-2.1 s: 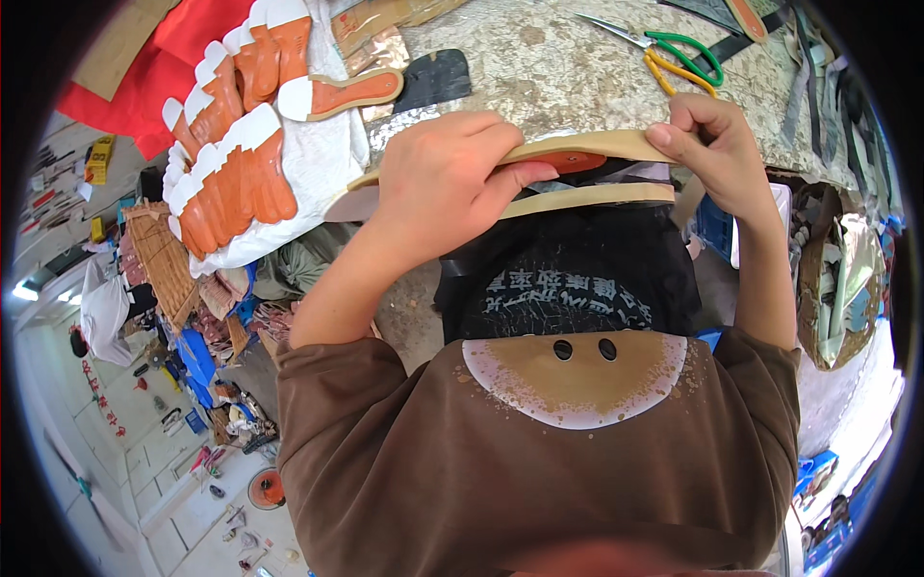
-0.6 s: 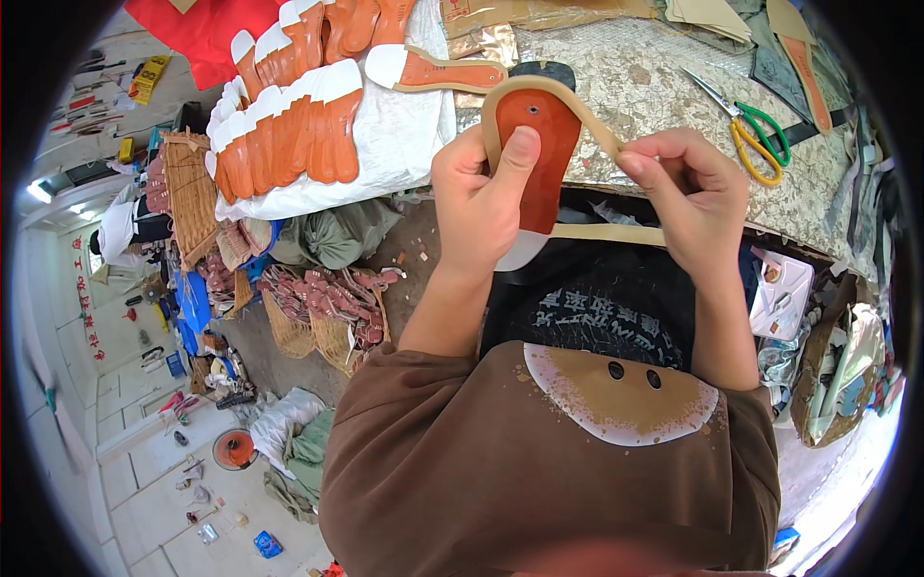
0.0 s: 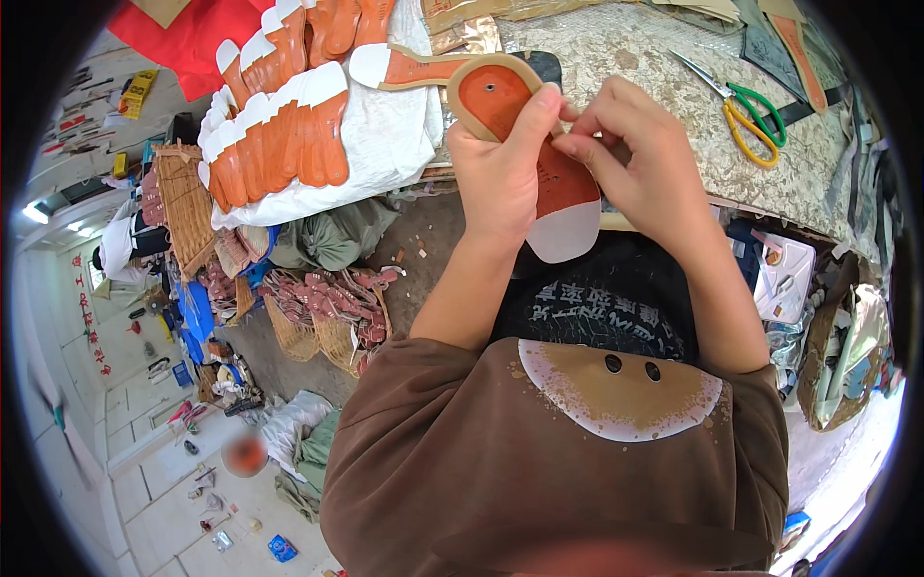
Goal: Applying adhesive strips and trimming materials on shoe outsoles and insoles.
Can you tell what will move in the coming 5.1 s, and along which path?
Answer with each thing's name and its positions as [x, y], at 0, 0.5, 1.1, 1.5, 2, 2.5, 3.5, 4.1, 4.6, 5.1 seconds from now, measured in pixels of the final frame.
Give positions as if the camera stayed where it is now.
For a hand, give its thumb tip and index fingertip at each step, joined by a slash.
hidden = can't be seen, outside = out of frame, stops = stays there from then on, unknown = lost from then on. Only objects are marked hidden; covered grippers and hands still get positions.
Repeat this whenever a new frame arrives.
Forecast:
orange insole with white toe: [540, 162] [508, 155] [502, 143] [473, 158] [354, 191] [404, 149] [429, 137] [549, 284] [456, 168] [516, 160]
green and yellow scissors: [739, 108] [739, 108] [739, 108] [739, 108] [739, 108] [745, 109] [595, 256] [608, 244] [744, 161] [767, 135]
tan edging strip: [560, 133] [580, 160] [584, 146] [619, 219] [532, 199] [568, 196] [567, 192] [576, 164] [578, 210] [578, 210]
left hand: [548, 96]/[543, 86] [577, 147]/[580, 133] [588, 142]/[578, 117] [517, 183]/[548, 185] [356, 177]/[406, 174] [410, 129]/[466, 135] [489, 130]/[485, 116] [557, 205]/[559, 177] [510, 156]/[496, 133] [587, 164]/[581, 146]
right hand: [571, 144]/[592, 136] [603, 164]/[612, 153] [599, 154]/[615, 154] [687, 187]/[698, 204] [745, 231]/[752, 254] [763, 129]/[764, 101] [586, 300]/[591, 225] [583, 275]/[606, 212] [747, 174]/[754, 136] [652, 236]/[654, 213]

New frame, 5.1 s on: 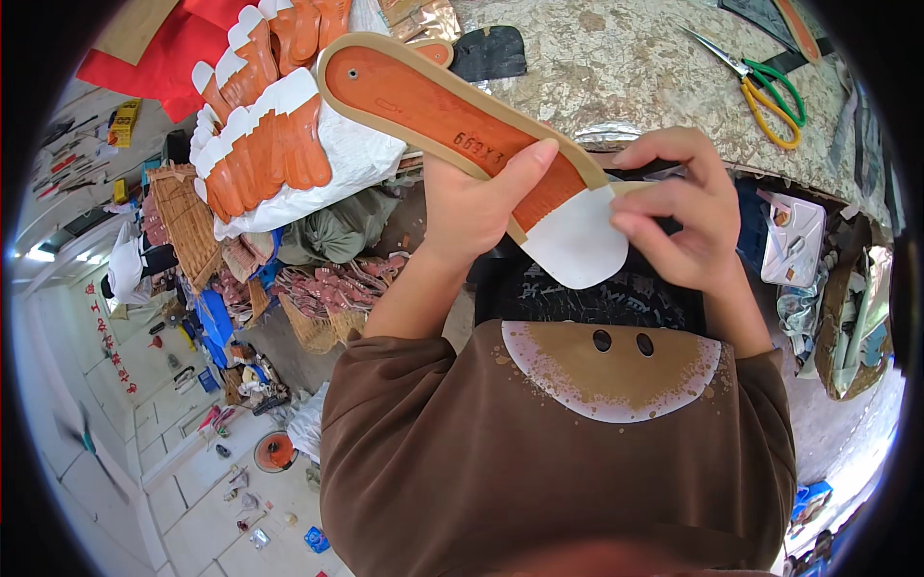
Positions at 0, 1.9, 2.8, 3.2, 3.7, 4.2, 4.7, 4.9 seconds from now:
orange insole with white toe: [476, 144] [380, 72] [386, 65] stops
left hand: [538, 142]/[530, 123] [460, 46]/[457, 25] [492, 135]/[487, 117] [548, 5]/outside [573, 15]/outside [582, 19]/outside [576, 23]/outside [583, 16]/outside
right hand: [618, 210]/[614, 186] [651, 83]/[662, 88] outside outside unknown

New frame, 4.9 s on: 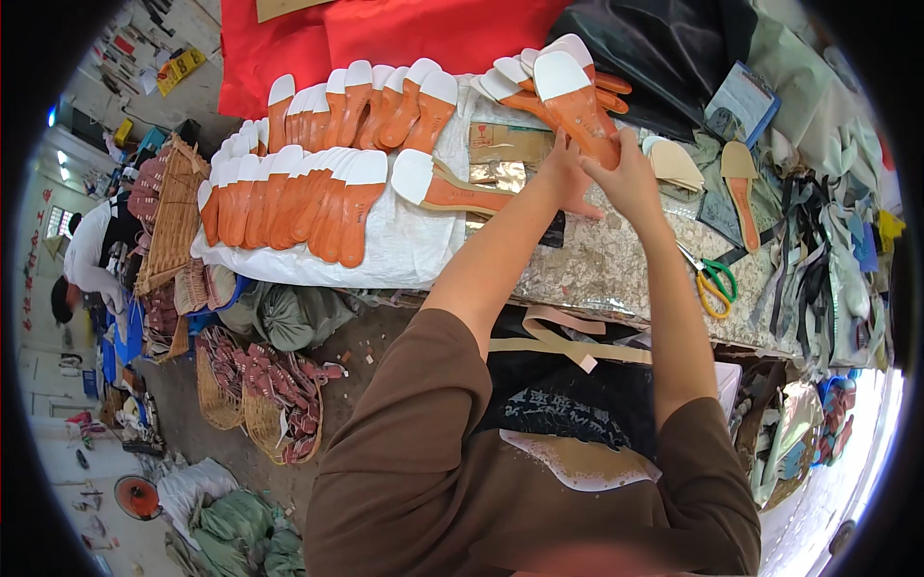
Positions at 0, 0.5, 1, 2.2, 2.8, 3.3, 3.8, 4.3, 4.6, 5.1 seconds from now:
orange insole with white toe: [577, 108] [643, 220] [613, 241] [618, 259] [615, 251] [610, 250] [615, 254] [619, 260] stops
tan edging strip: [546, 330] [546, 330] [564, 335] [639, 304] [632, 299] [631, 303] [641, 304] [628, 323] [638, 322] [662, 293]
left hand: [599, 212]/[608, 153] [575, 181]/[565, 167] [549, 331]/[544, 330] [589, 238]/[588, 213] [585, 222]/[600, 196] [590, 225]/[597, 209] [600, 218]/[605, 214] [608, 241]/[609, 238] [616, 255]/[615, 254] [646, 282]/[633, 274]
right hand: [584, 162]/[611, 144] [655, 264]/[673, 243] [615, 290]/[623, 253] [644, 229]/[637, 221] [610, 221]/[610, 217] [606, 226]/[609, 219] [623, 238]/[628, 238] [641, 259]/[648, 260] [651, 269]/[656, 265] [672, 282]/[682, 283]

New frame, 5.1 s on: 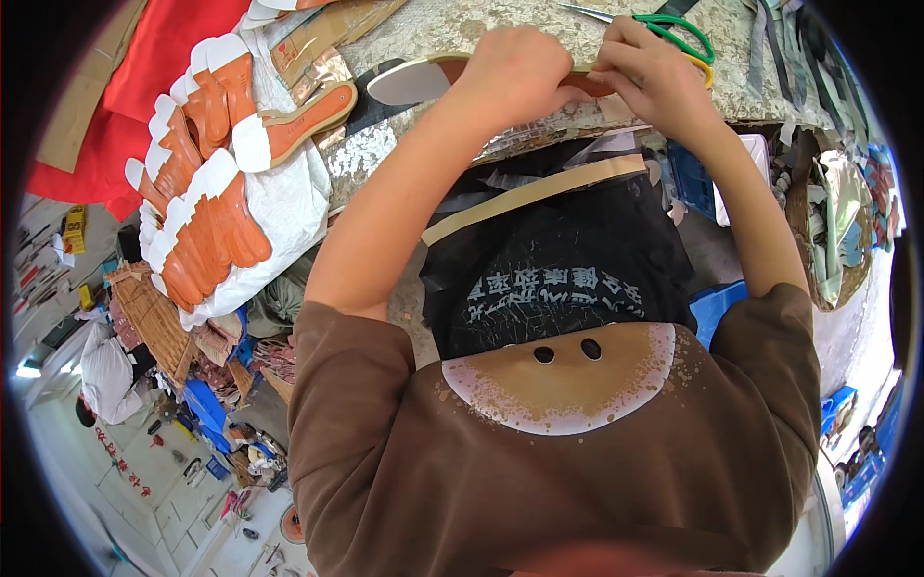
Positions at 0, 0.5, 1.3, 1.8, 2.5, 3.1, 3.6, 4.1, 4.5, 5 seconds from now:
orange insole with white toe: [491, 81] [482, 157] [443, 161] [437, 177] [437, 168] [427, 189] [414, 218] [404, 190] [446, 133] [445, 167]
tan edging strip: [599, 87] [621, 119] [441, 129] [477, 173] [500, 158] [561, 132] [518, 212] [513, 174] [559, 81] [579, 112]
left hand: [567, 81]/[544, 79] [536, 154]/[509, 140] [392, 113]/[422, 101] [412, 99]/[411, 95] [381, 96]/[399, 90] [489, 194]/[484, 164] [494, 224]/[461, 213] [484, 175]/[463, 164] [471, 115]/[468, 92] [456, 102]/[468, 91]
right hand: [596, 69]/[614, 64] [633, 109]/[671, 129] [473, 127]/[484, 120] [490, 167]/[508, 154] [517, 125]/[538, 152] [666, 56]/[667, 51] [526, 199]/[564, 201] [497, 192]/[545, 189] [546, 109]/[599, 114] [605, 135]/[621, 125]

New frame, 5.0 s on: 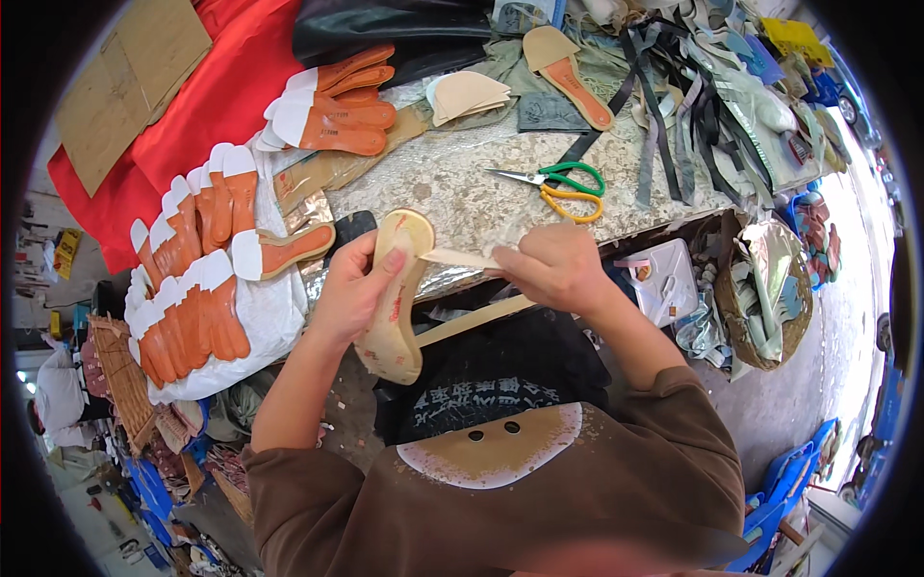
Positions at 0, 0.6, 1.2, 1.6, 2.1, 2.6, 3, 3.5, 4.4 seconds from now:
orange insole with white toe: [394, 297] [382, 300] [301, 303] [275, 342] [373, 276] [392, 245] [401, 203] [405, 217] [405, 217]
tan edging strip: [459, 258] [454, 278] [472, 305] [531, 172] [580, 61] [623, 81] [622, 88] [620, 103] [620, 103]
tan edging strip: [474, 317] [474, 317] [474, 317] [474, 317] [474, 317] [474, 317] [474, 317] [431, 335] [448, 325]
left hand: [402, 250]/[412, 242] [369, 245]/[382, 236] [231, 252]/[249, 242] [221, 280]/[253, 291] [384, 228]/[413, 215] [431, 226]/[426, 239] [470, 188]/[452, 194] [400, 320]/[393, 323] [335, 377]/[334, 377]
right hand: [502, 269]/[510, 261] [505, 297]/[510, 281] [588, 289]/[590, 278] [676, 224]/[695, 237] [629, 33]/[632, 47] [663, 97]/[666, 105] [627, 95]/[621, 84] [468, 340]/[458, 326] [681, 215]/[685, 228]

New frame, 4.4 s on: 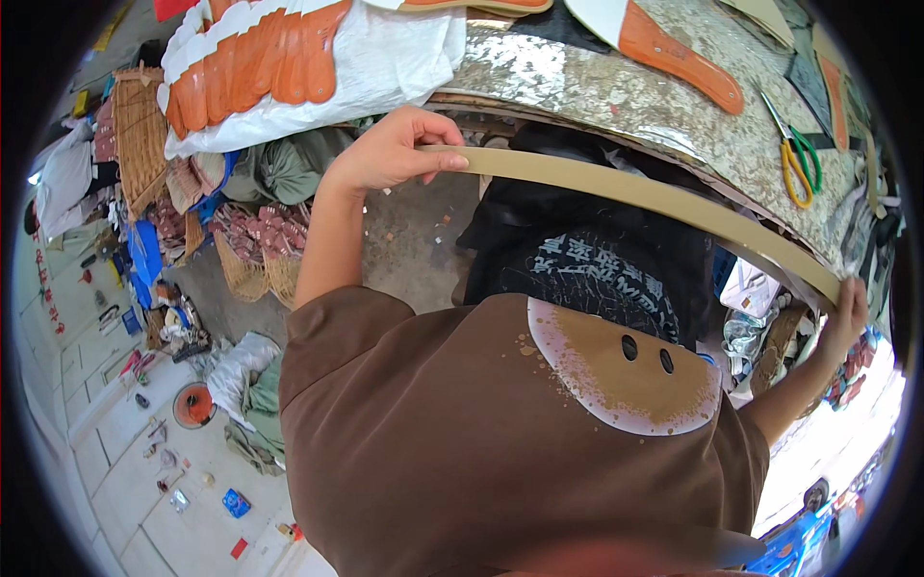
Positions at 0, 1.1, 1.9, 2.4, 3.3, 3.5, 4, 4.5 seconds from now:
orange insole with white toe: [657, 46] [648, 41] [654, 60] [653, 60] [646, 67] [655, 70] [660, 70] [618, 107]
tan edging strip: [650, 192] [608, 155] [647, 175] [652, 173] [652, 173] [672, 176] [703, 187] [749, 167]
left hand: [466, 167]/[460, 166] [644, 31]/[639, 13] [621, 31]/outside [623, 30]/outside [643, 47]/[651, 47] [641, 58]/[644, 58] [685, 81]/[678, 73] [699, 146]/[685, 127]
right hand: [843, 277]/[837, 287] [731, 81]/[715, 76] [645, 20]/[634, 10] [640, 27]/[631, 17] [685, 59]/[684, 53] [707, 77]/[704, 70] [733, 94]/[749, 96] [751, 152]/[780, 183]

